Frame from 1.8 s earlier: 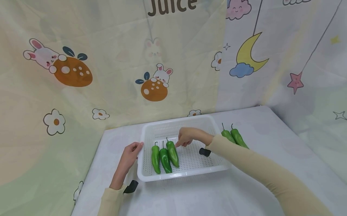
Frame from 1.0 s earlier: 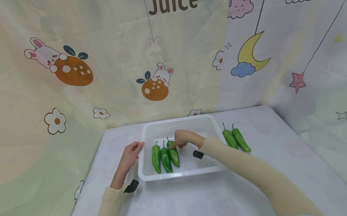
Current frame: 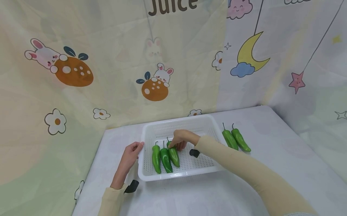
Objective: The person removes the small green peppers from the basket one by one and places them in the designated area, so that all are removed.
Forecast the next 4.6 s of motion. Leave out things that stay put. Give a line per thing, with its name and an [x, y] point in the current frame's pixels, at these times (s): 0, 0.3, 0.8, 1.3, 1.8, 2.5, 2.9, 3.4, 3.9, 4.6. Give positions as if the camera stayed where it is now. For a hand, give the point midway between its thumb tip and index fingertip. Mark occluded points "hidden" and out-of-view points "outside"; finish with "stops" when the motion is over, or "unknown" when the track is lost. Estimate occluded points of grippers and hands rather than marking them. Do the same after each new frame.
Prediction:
green pepper: [173, 154] [174, 154] [175, 154] [177, 153] [178, 150] [185, 144] [190, 140] [194, 136] [201, 135] [211, 132]
right hand: [174, 148] [174, 149] [174, 149] [176, 148] [177, 146] [186, 140] [190, 135] [194, 132] [201, 130] [212, 127]

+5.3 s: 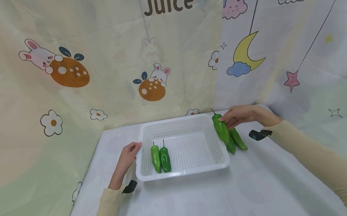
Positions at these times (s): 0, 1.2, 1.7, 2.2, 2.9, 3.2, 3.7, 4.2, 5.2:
green pepper: [221, 128] [240, 129] [244, 135] stops
right hand: [222, 124] [242, 125] [245, 129] [245, 131] [245, 131] [246, 132] [246, 131] [246, 128] [240, 120]

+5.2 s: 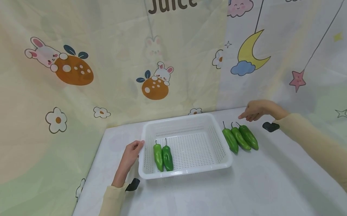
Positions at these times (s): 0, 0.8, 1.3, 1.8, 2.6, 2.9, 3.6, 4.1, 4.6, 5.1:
right hand: [244, 119] [227, 116] [215, 117] [205, 121] [191, 126] [189, 129] [179, 138] [174, 145] [170, 150] [168, 151]

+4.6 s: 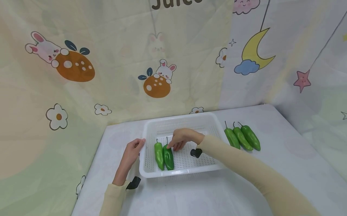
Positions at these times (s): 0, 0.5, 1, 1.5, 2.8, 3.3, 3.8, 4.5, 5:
dark green pepper: [169, 157] [169, 157] [169, 158] [169, 158] [171, 154] [177, 147] [182, 143] [192, 141] [200, 138]
right hand: [171, 149] [169, 150] [169, 151] [168, 152] [169, 147] [175, 140] [181, 137] [191, 134] [199, 131]

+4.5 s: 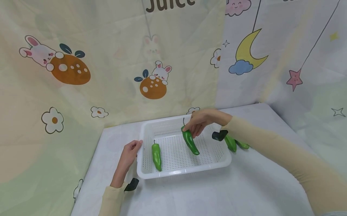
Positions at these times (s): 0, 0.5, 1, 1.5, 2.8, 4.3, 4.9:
dark green pepper: [189, 141] [197, 138] [205, 135] [214, 132] [241, 129] [256, 134] [256, 135]
right hand: [188, 134] [196, 131] [204, 128] [213, 124] [240, 121] [254, 126] [254, 127]

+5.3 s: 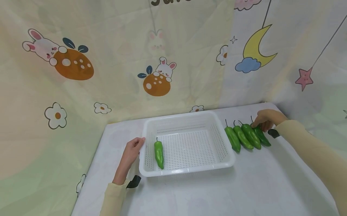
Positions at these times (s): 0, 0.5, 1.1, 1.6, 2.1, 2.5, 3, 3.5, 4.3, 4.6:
right hand: [259, 128] [260, 127] [260, 125] [259, 121] [252, 118] [247, 116] [237, 114] [228, 113] [215, 115] [209, 117]

